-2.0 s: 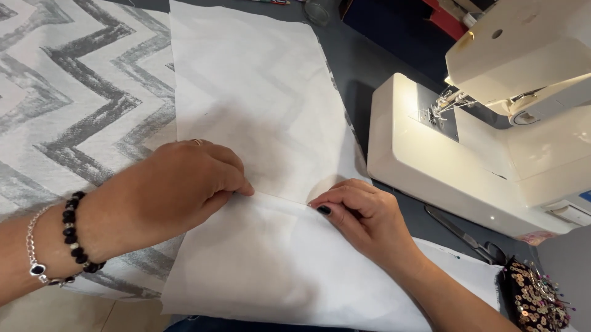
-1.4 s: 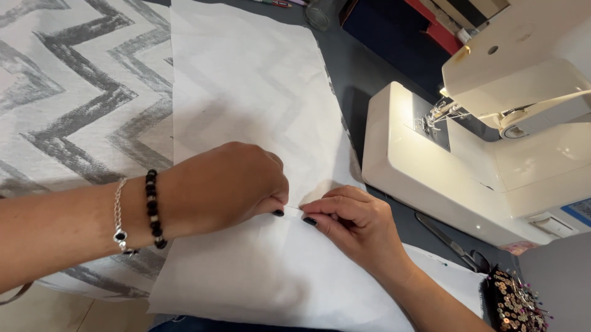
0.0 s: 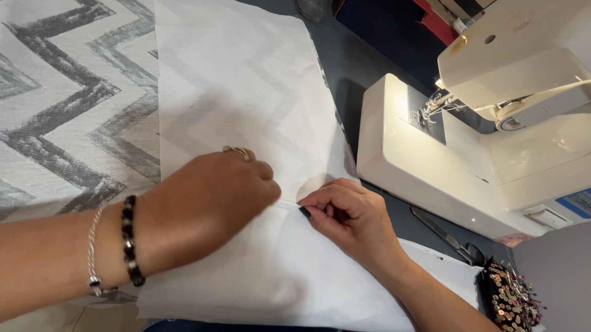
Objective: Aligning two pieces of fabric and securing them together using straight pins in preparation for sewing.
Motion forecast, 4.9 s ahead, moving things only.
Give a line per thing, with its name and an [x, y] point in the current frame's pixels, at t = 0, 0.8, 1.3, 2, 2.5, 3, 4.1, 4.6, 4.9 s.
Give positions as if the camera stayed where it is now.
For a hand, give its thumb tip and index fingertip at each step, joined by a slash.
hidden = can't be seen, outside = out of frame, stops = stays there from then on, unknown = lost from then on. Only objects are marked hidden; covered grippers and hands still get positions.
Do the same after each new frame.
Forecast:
white fabric piece with folded hem: [286, 267] [281, 268] [281, 269] [281, 272] [286, 275] [282, 277] [266, 278] stops
left hand: [232, 201]/[243, 215] [258, 187]/[227, 206] [232, 194]/[233, 212] [227, 201]/[238, 206] [216, 198]/[232, 205] [225, 198]/[223, 215] [229, 187]/[225, 188] [224, 183]/[232, 183] [230, 178]/[210, 192]
right hand: [308, 209]/[303, 207] [312, 209]/[300, 205] [318, 216]/[299, 213] [328, 221]/[302, 219] [330, 225]/[312, 225] [316, 218]/[287, 216] [275, 217]/[261, 213] [274, 215]/[261, 205] [279, 211]/[255, 199]

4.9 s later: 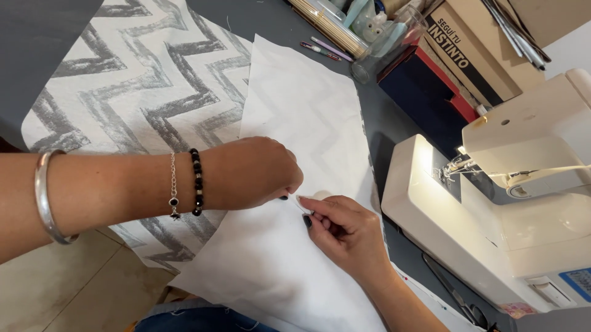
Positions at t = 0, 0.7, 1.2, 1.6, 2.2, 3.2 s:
white fabric piece with folded hem: [294, 275] [293, 275] [292, 274] [294, 275] [296, 278] [303, 289]
left hand: [280, 184]/[264, 190] [267, 177]/[268, 190] [275, 187]/[278, 189] [235, 171]/[239, 200] [245, 165]/[237, 186] [226, 211]/[261, 196]
right hand: [316, 220]/[302, 204] [317, 220]/[303, 202] [314, 220]/[300, 202] [315, 221]/[292, 203] [314, 224]/[291, 204] [311, 225]/[284, 203]

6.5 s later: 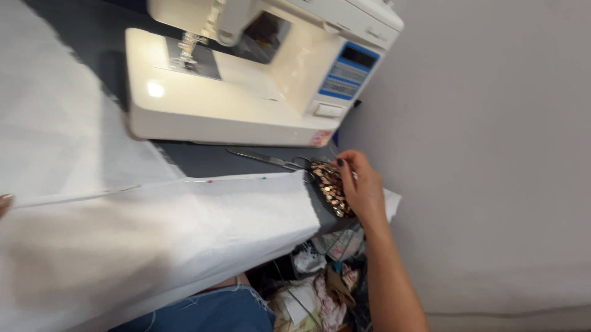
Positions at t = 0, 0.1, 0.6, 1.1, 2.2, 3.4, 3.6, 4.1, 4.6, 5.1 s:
white fabric piece with folded hem: hidden [131, 242] [119, 250] [59, 268] [59, 272] [42, 279] [50, 278] [49, 277] [42, 279] [49, 275]
straight pin with pink head: [336, 155] [310, 153] [45, 137] outside outside outside outside outside outside outside
right hand: [344, 163]/[339, 158] [349, 161]/[343, 153] [70, 135]/[59, 138] outside outside outside outside outside outside outside

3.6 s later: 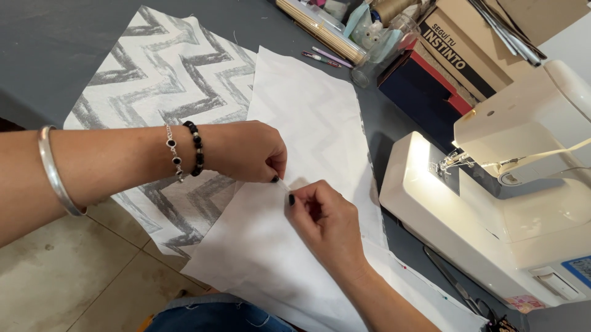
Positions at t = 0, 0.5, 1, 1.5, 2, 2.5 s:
white fabric piece with folded hem: [305, 267] [305, 267] [304, 266] [305, 265] [328, 274] [308, 259]
left hand: [269, 173]/[277, 180] [271, 179]/[282, 186] [279, 182]/[287, 190] [271, 173]/[282, 182] [258, 175]/[261, 177] unknown
right hand: [291, 202]/[295, 205] [299, 203]/[298, 204] [303, 200]/[302, 203] [312, 188]/[316, 180] [405, 232]/[391, 227] [440, 297]/[440, 292]

